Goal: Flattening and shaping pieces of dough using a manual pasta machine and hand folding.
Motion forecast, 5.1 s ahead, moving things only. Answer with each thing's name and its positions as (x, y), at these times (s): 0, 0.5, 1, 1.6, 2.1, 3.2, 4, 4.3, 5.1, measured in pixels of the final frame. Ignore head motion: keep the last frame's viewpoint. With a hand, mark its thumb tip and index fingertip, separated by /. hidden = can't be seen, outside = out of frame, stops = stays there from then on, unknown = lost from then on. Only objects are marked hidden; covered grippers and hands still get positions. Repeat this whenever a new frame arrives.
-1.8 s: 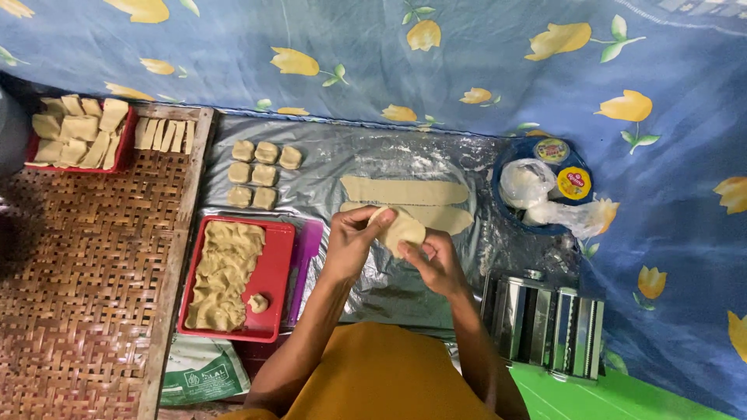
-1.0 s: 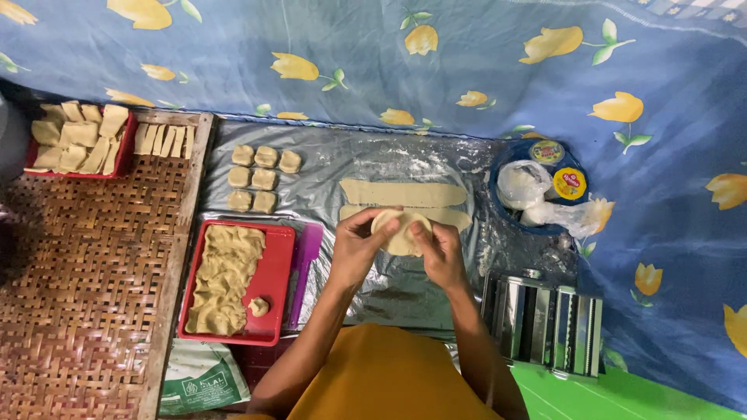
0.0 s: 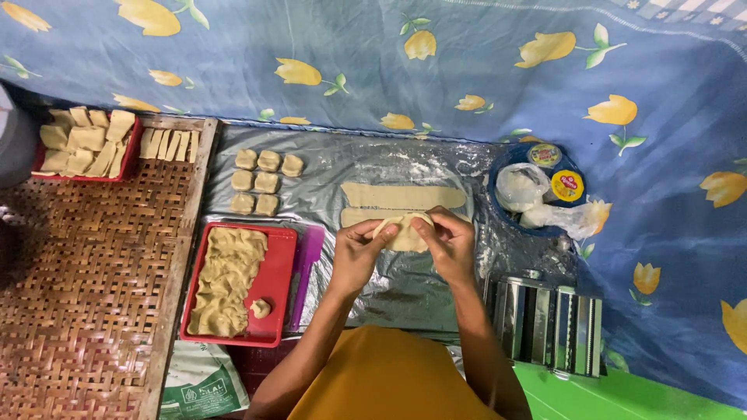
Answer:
pale dough piece: (405, 231) (403, 233) (394, 223) (397, 218) (403, 229) (406, 230) (411, 244) (409, 280) (401, 339)
left hand: (395, 230)/(395, 224) (411, 251)/(397, 218) (396, 232)/(388, 217) (398, 225)/(397, 216) (407, 234)/(405, 224) (398, 238)/(398, 228) (401, 269)/(396, 263) (398, 303)/(388, 294) (382, 346)/(386, 337)
right hand: (415, 221)/(416, 229) (420, 216)/(416, 231) (401, 239)/(404, 237) (406, 237)/(411, 246) (407, 241)/(406, 238) (410, 229)/(419, 248) (423, 243)/(422, 251) (463, 258)/(425, 262) (430, 334)/(424, 329)

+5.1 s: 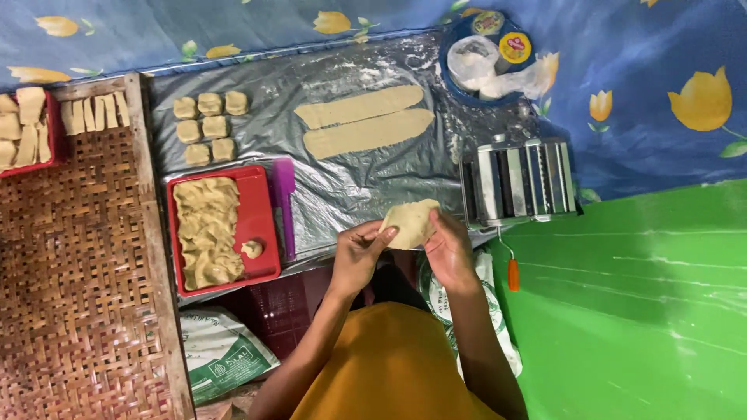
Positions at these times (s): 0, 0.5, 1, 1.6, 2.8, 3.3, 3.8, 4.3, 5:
pale dough piece: (410, 224) (480, 236) (537, 237) (542, 204) (531, 195) (528, 198) (529, 196) (527, 201) (529, 202)
pasta machine crank with orange handle: (511, 261) (511, 261) (511, 261) (511, 261) (511, 261) (509, 264) (502, 266) (496, 267) (504, 261)
left hand: (394, 232)/(395, 224) (462, 230)/(469, 231) (531, 223)/(531, 223) (517, 201)/(514, 174) (538, 198)/(542, 195) (528, 195)/(545, 198) (531, 196)/(543, 195) (537, 200)/(543, 200) (536, 203)/(544, 203)
right hand: (435, 212)/(429, 210) (504, 227)/(497, 225) (556, 228)/(554, 226) (561, 196)/(562, 206) (548, 203)/(569, 188) (503, 263)/(523, 258) (498, 262)/(500, 269) (492, 263)/(490, 276) (497, 270)/(501, 271)

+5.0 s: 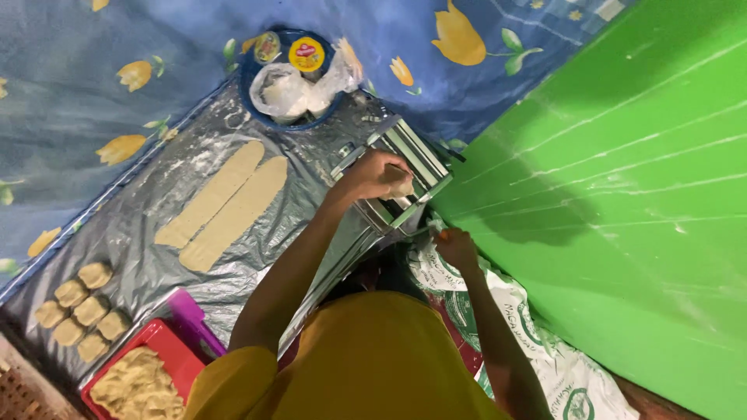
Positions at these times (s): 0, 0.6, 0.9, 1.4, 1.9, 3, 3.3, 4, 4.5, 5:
pale dough piece: (399, 184) (394, 189) (395, 184) (393, 191) (394, 190) (387, 177) (367, 187) (349, 190) (351, 195) (346, 200)
pasta machine crank with orange handle: (437, 230) (390, 275) (385, 283) (411, 280) (457, 216) (436, 229) (460, 189) (402, 233) (454, 197) (399, 236)
left hand: (401, 184)/(408, 178) (406, 180)/(409, 179) (402, 170)/(399, 161) (351, 212)/(362, 208) (362, 199)/(371, 199) (362, 202)/(357, 198) (344, 198)/(344, 200) (336, 195)/(330, 194) (329, 199)/(328, 201) (328, 212)/(326, 212)
right hand: (435, 244)/(440, 240) (379, 288)/(386, 305) (374, 298)/(389, 314) (408, 293)/(418, 313) (453, 228)/(473, 243) (415, 266)/(436, 288) (449, 218)/(459, 237) (381, 269)/(392, 290) (454, 226)/(461, 247) (396, 250)/(399, 265)

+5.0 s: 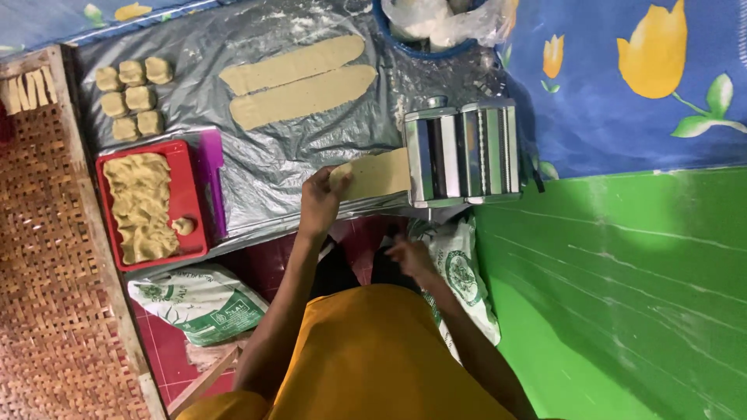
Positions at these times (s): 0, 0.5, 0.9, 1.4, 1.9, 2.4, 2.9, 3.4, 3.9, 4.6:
pale dough piece: (372, 175) (324, 186) (303, 206) (286, 193) (246, 200) (214, 193) (262, 197) (230, 203) (238, 198) (232, 204)
pasta machine crank with orange handle: (394, 241) (347, 253) (211, 299) stops
left hand: (350, 174)/(349, 171) (314, 189)/(317, 182) (299, 205)/(309, 191) (216, 207)/(230, 195) (225, 193)/(251, 185) (217, 195)/(232, 182) (215, 206)/(224, 190) (215, 212)/(193, 189) (229, 220)/(220, 212) (188, 203)/(188, 200)
right hand: (396, 239)/(390, 253) (388, 244)/(391, 246) (373, 228)/(346, 226) (359, 177)/(353, 167) (255, 198)/(242, 177) (215, 218)/(196, 181) (313, 175)/(289, 177) (249, 200)/(253, 184) (254, 189)/(256, 183) (259, 193)/(260, 181)

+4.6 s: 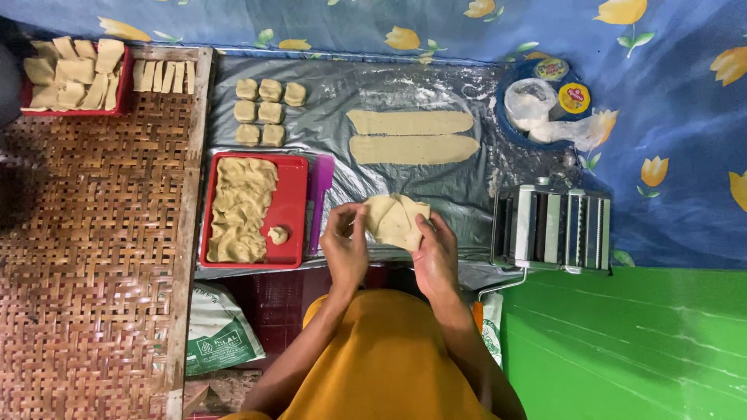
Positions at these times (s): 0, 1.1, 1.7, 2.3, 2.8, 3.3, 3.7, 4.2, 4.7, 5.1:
pale dough piece: (396, 220) (395, 234) (400, 229) (395, 227) (388, 221) (383, 206) (375, 206) (377, 215) (382, 224) (391, 222)
left hand: (365, 209)/(362, 207) (390, 226)/(387, 213) (386, 223)/(377, 218) (384, 217)/(381, 216) (392, 222)/(387, 210) (381, 212)/(387, 206) (379, 213)/(382, 207) (388, 225)/(379, 207) (390, 222)/(383, 202) (398, 218)/(387, 201)
right hand: (420, 216)/(418, 207) (406, 225)/(404, 217) (416, 218)/(412, 206) (412, 220)/(408, 206) (403, 221)/(402, 207) (384, 227)/(393, 189) (372, 236)/(384, 195) (383, 236)/(393, 215) (392, 237)/(393, 230) (393, 233)/(398, 227)

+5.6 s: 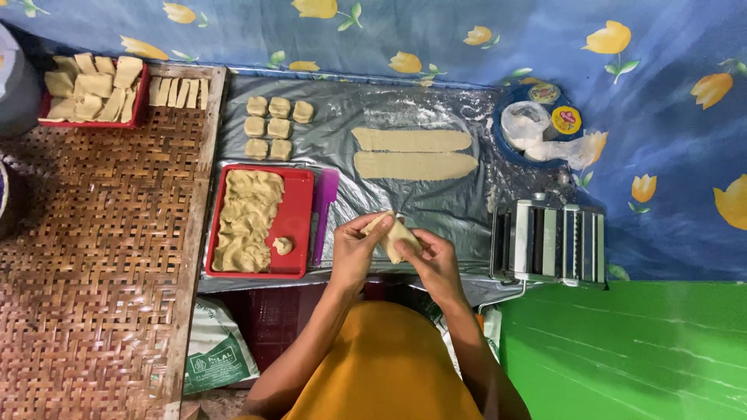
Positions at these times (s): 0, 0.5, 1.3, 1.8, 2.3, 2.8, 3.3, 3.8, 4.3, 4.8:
pale dough piece: (396, 238) (403, 230) (394, 243) (394, 246) (395, 243) (395, 237) (397, 232) (412, 226) (408, 229) (402, 231)
left hand: (396, 218)/(393, 211) (386, 222)/(393, 209) (399, 237)/(398, 220) (404, 242)/(406, 231) (407, 247)/(404, 234) (403, 241)/(396, 236) (406, 227)/(401, 227) (397, 234)/(409, 214) (383, 224)/(399, 216) (395, 223)/(394, 218)
right hand: (395, 244)/(397, 238) (401, 239)/(408, 237) (397, 249)/(399, 252) (397, 254)/(405, 266) (390, 265)/(400, 273) (392, 265)/(398, 270) (394, 245)/(399, 256) (410, 233)/(412, 231) (407, 236)/(407, 238) (407, 231)/(409, 243)

